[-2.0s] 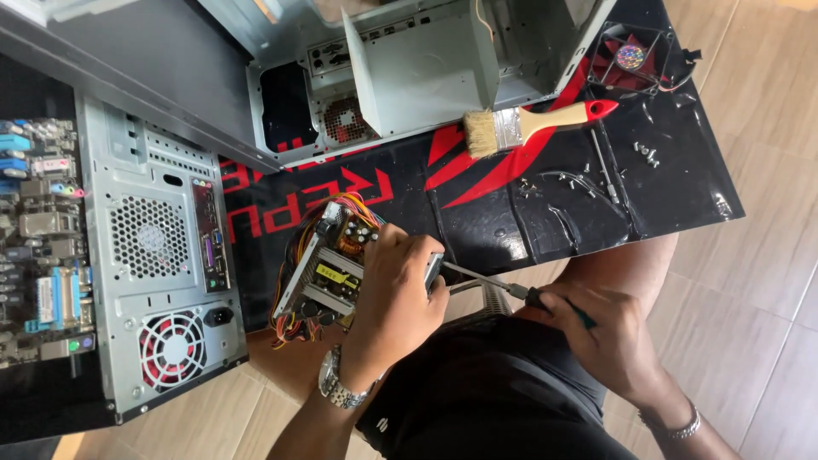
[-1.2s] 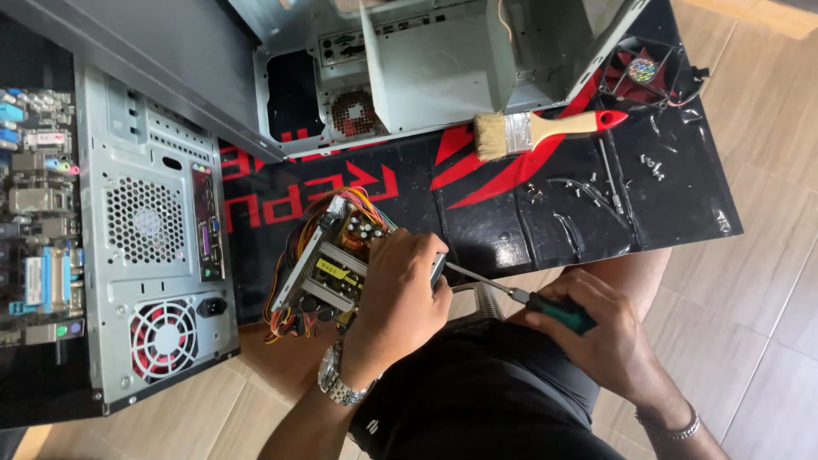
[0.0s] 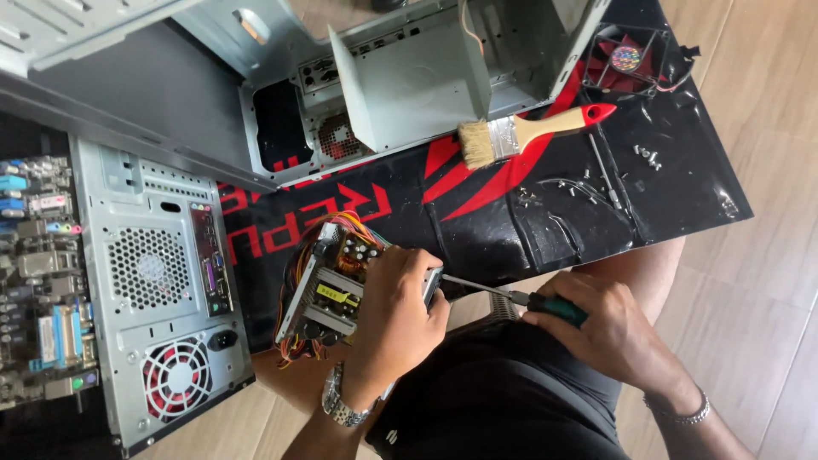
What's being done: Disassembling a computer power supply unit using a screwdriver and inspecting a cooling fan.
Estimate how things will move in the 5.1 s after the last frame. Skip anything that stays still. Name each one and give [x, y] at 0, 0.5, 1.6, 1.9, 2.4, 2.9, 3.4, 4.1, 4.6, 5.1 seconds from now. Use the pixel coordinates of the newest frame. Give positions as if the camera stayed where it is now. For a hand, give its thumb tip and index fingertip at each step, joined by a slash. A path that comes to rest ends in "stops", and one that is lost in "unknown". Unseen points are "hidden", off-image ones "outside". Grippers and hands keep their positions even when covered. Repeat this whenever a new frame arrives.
green-handled screwdriver: [518, 298] [518, 302] [512, 301] [520, 287] [518, 293] [515, 304] [560, 293] [687, 240] [609, 325] [584, 329]
left hand: [436, 290]/[435, 271] [437, 289]/[438, 272] [430, 287]/[431, 271] [434, 286]/[436, 272] [431, 288]/[432, 271] [432, 290]/[436, 266] [454, 290]/[438, 268] [499, 414]/[488, 389] [492, 297]/[533, 296] [494, 304]/[505, 290]
right hand: [523, 321]/[541, 306] [528, 319]/[534, 298] [528, 321]/[530, 322] [541, 302]/[538, 281] [540, 301]/[537, 304] [530, 326]/[526, 306] [571, 320]/[570, 289] [684, 262]/[704, 242] [609, 348]/[622, 319] [590, 353]/[595, 323]

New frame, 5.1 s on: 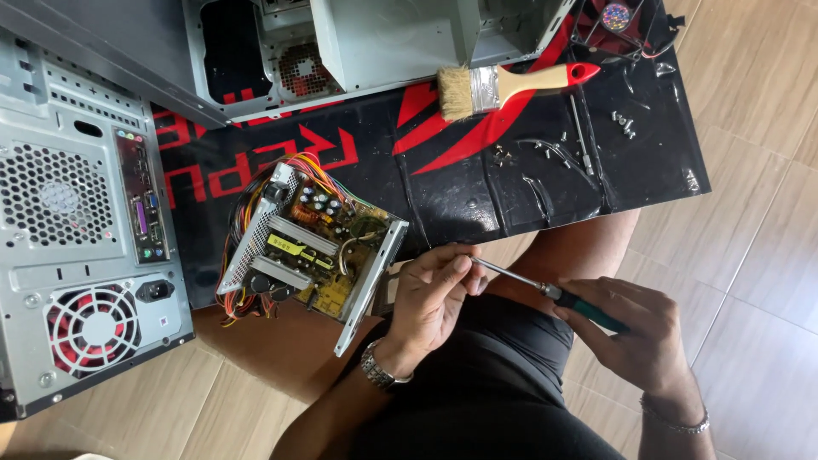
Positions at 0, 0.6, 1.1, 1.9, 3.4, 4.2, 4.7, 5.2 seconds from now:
green-handled screwdriver: [551, 291] [559, 302] [563, 318] [492, 297] [474, 288] [474, 282] [472, 287] [471, 280]
left hand: [464, 263]/[476, 249] [470, 284]/[481, 273] [473, 303]/[485, 293] [397, 285]/[371, 257] [375, 279]/[379, 265] [373, 277]/[379, 266] [372, 278]/[376, 259] [370, 277]/[372, 251]
right hand: [554, 315]/[563, 286] [567, 316]/[575, 301] [579, 342]/[578, 311] [507, 314]/[500, 287] [481, 316]/[487, 282] [485, 302]/[490, 285] [475, 310]/[482, 285] [481, 302]/[482, 282]

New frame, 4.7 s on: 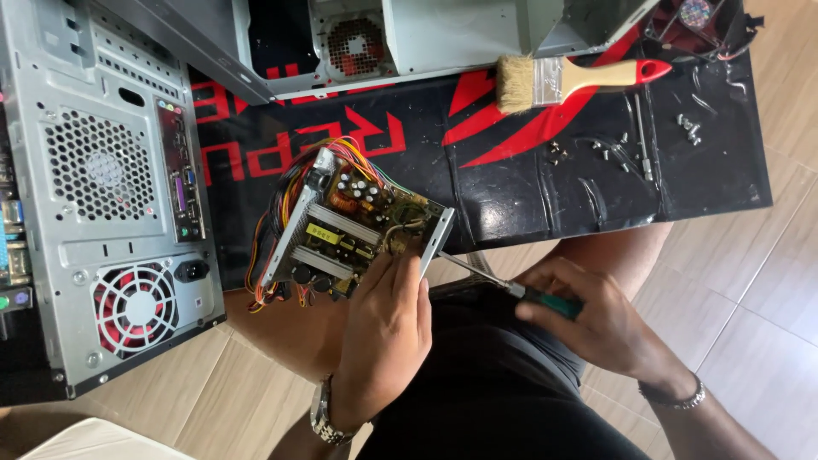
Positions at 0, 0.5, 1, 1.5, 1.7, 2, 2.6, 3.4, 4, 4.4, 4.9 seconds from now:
left hand: [420, 275]/[426, 256] [419, 274]/[423, 248] [418, 273]/[422, 269] [417, 274]/[422, 263] [417, 275]/[422, 257] [415, 271]/[422, 250] [418, 273]/[420, 259] [416, 272]/[418, 268] stops
right hand: [519, 313]/[525, 287] [525, 305]/[526, 285] [537, 292]/[523, 276] [528, 295]/[538, 272] [518, 316]/[528, 281] [514, 322]/[519, 280] [528, 288]/[512, 280] [520, 307]/[531, 275] [537, 287]/[527, 293] [531, 282]/[523, 291] [517, 306]/[525, 267]

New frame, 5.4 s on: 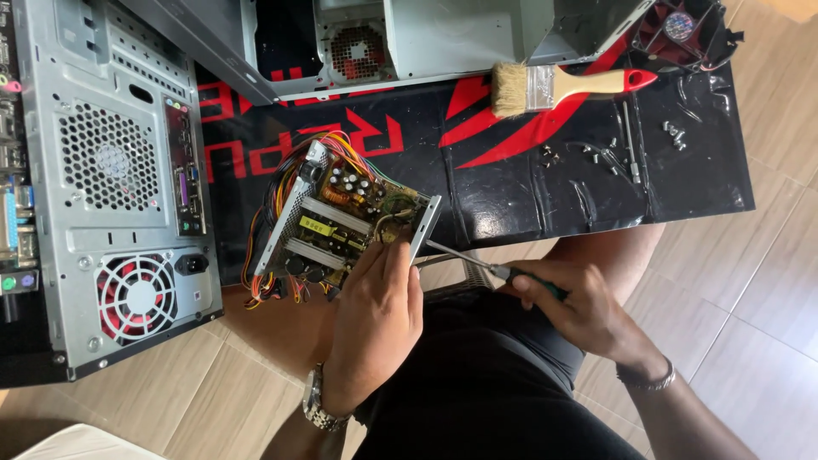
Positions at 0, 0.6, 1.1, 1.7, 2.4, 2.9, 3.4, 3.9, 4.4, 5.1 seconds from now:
open power supply unit with cables: [345, 231] [341, 231] [346, 264] [327, 269] [315, 267] [312, 269] [309, 267] [309, 266] [311, 267] [326, 265]
green-handled screwdriver: [502, 271] [510, 275] [513, 300] [505, 297] [525, 277] [483, 291] [517, 283] [494, 275] [514, 272] [496, 285]
left hand: [411, 265]/[414, 258] [402, 274]/[400, 266] [381, 294]/[389, 289] [353, 294]/[306, 305] [344, 291]/[302, 301] [341, 292]/[300, 301] [339, 289]/[300, 305] [336, 293]/[307, 303] [342, 293]/[312, 307] [352, 284]/[326, 301]
right hand: [518, 280]/[518, 299] [538, 300]/[540, 288] [564, 317]/[563, 293] [577, 325]/[548, 296] [649, 277]/[573, 271] [517, 335]/[522, 275] [567, 330]/[552, 268] [572, 305]/[532, 249] [532, 302]/[598, 293] [517, 305]/[586, 318]

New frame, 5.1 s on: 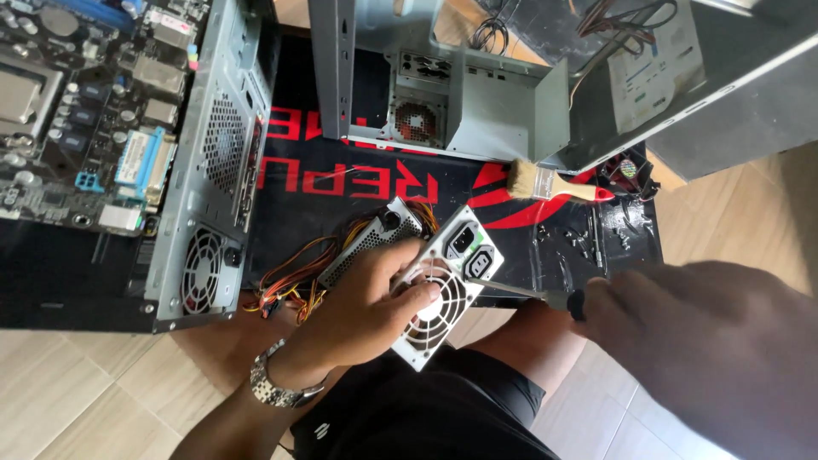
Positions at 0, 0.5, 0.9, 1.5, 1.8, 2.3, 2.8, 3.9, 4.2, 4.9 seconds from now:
green-handled screwdriver: [559, 299] [605, 265] [590, 269] [590, 256] [577, 271] [575, 250] [576, 260] [617, 291] [584, 308] [573, 299]
left hand: [434, 286]/[409, 298] [434, 289]/[438, 292] [434, 288]/[437, 293] [435, 284]/[418, 299] [437, 287]/[406, 296] [432, 280]/[402, 290] [443, 287]/[405, 296] [448, 294]/[418, 308] [442, 296]/[424, 308] [447, 294]/[426, 308]
right hand: [579, 313]/[626, 326] [621, 297]/[660, 270] [607, 298]/[640, 271] [615, 276]/[659, 269] [620, 284]/[613, 264] [591, 276]/[635, 263] [602, 287]/[650, 283] [633, 327]/[659, 286] [592, 332]/[614, 306] [618, 304]/[605, 295]

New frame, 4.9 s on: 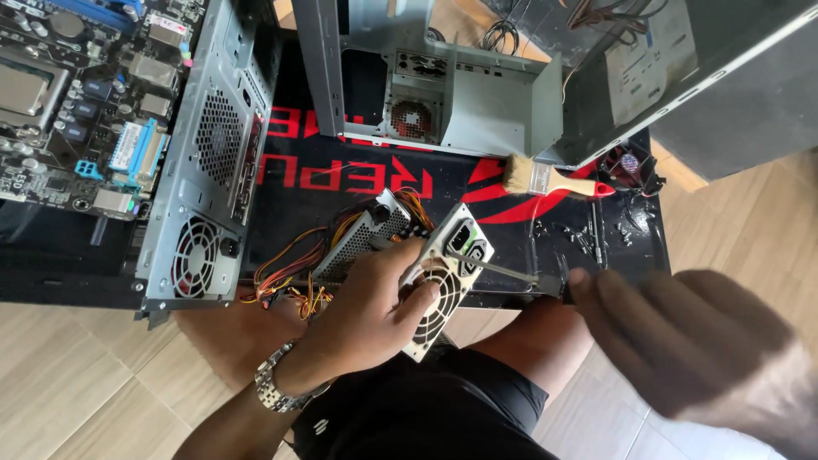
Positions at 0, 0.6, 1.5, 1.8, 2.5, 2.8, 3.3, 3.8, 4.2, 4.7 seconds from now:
open power supply unit with cables: [404, 258] [396, 261] [399, 261] [399, 263] [402, 260] [402, 262] [403, 269] [408, 246] [421, 248] [391, 246]
green-handled screwdriver: [551, 284] [545, 268] [547, 278] [553, 280] [556, 280] [561, 280] [563, 266] [503, 222] [495, 214] [481, 220]
left hand: [432, 282]/[411, 295] [436, 281]/[414, 296] [438, 283]/[416, 298] [442, 284]/[418, 299] [444, 285]/[424, 297] [445, 288]/[427, 300] [420, 299]/[417, 284] [456, 272]/[459, 271] [476, 287]/[457, 244] [353, 276]/[343, 263]
right hand: [595, 288]/[581, 280] [579, 245]/[599, 244] [572, 316]/[624, 294] [572, 323]/[585, 277] [568, 318]/[599, 288] [586, 303]/[613, 303] [577, 289]/[579, 263] [519, 239]/[522, 225] [514, 237]/[519, 228] [496, 236]/[500, 229]

